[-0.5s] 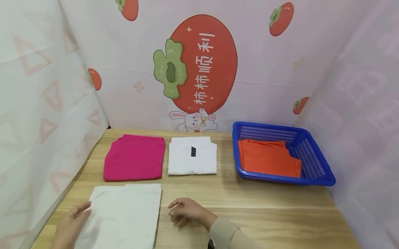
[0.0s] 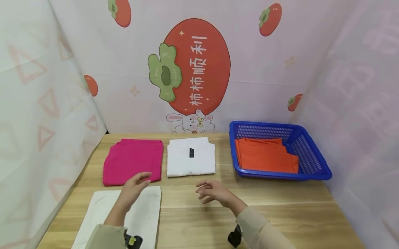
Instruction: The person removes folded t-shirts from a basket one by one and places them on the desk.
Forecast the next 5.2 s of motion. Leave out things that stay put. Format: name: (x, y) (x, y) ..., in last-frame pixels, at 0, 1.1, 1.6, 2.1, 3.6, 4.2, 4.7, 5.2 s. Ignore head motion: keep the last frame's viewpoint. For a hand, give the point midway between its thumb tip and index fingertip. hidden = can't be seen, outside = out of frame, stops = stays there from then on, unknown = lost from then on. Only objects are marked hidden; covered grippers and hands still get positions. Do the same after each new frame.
folded orange t-shirt: (265, 156) (265, 156) (265, 156) (265, 156) (265, 157) (269, 152) (265, 147) (248, 153)
left hand: (149, 178) (241, 161) (257, 162) (253, 159) unknown
right hand: (198, 190) (270, 157) (288, 160) (289, 165) (283, 164) (288, 153) (286, 148) (269, 152)

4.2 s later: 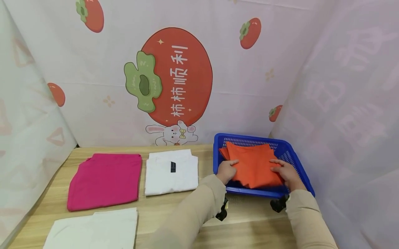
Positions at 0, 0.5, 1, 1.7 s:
folded orange t-shirt: (252, 165) (249, 163) (230, 174) (190, 210)
left hand: (237, 166) (231, 163) (210, 170) (172, 207)
right hand: (271, 164) (269, 161) (252, 166) (222, 196)

